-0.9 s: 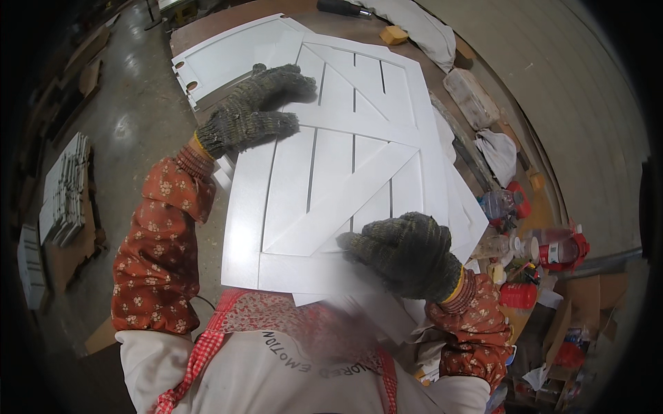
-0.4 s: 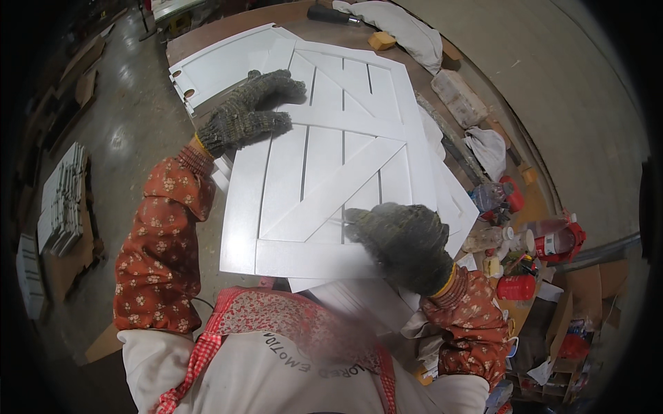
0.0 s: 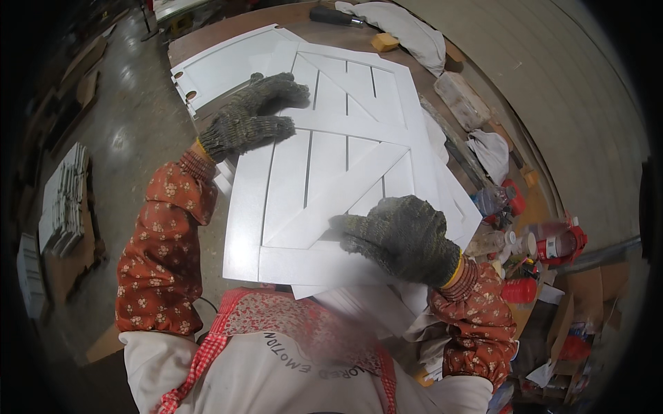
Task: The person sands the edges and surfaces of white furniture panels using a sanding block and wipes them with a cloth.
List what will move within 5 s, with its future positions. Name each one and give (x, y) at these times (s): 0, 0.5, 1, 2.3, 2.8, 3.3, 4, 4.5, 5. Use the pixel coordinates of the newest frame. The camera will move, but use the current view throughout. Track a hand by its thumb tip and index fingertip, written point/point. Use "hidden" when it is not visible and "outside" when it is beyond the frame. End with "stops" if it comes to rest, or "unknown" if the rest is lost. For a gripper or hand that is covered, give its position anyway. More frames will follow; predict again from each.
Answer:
white slatted door panel with diagonal braces: (336, 147) (338, 146) (341, 147) (353, 163) (341, 154) (338, 154) (338, 148) stops
small thin hand tool: hidden hidden hidden hidden (312, 250) hidden hidden (273, 236) (310, 240)
left hand: (287, 128)/(300, 88) (288, 131)/(301, 91) (290, 132)/(301, 87) (290, 132)/(299, 96) (161, 199)/(166, 177) (271, 289)/(267, 258) (269, 284)/(266, 262) (271, 291)/(265, 262) (265, 273)/(269, 255)
right hand: (355, 245)/(336, 226) (357, 252)/(331, 230) (351, 254)/(328, 235) (338, 281)/(323, 259) (339, 259)/(336, 246) (322, 256)/(298, 232) (316, 250)/(300, 238) (314, 249)/(292, 235) (337, 246)/(317, 232)

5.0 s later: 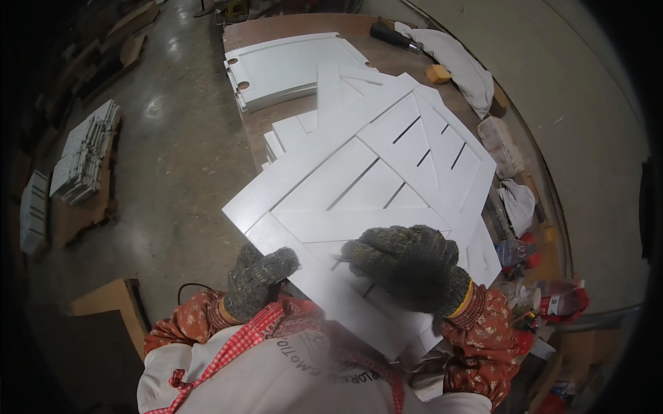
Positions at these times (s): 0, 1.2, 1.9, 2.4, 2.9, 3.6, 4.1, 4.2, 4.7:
white slatted door panel with diagonal braces: (381, 174) (379, 189) (373, 179) (372, 198) (388, 202) (398, 188) (401, 184) (400, 185) (395, 179)
left hand: (283, 279)/(292, 263) (280, 266)/(281, 245) (217, 225)/(211, 241) (233, 185)/(251, 172) (253, 202)/(263, 178) (230, 173)/(243, 171) (230, 167)/(242, 160) (215, 170)/(232, 162) (207, 169)/(228, 153)
right hand: (365, 270)/(349, 252) (458, 332)/(462, 322) (474, 327)/(479, 319) (467, 295)/(474, 282) (469, 281)/(476, 261) (449, 297)/(466, 274) (440, 305)/(454, 287) (438, 305)/(452, 285) (472, 292)/(486, 275)

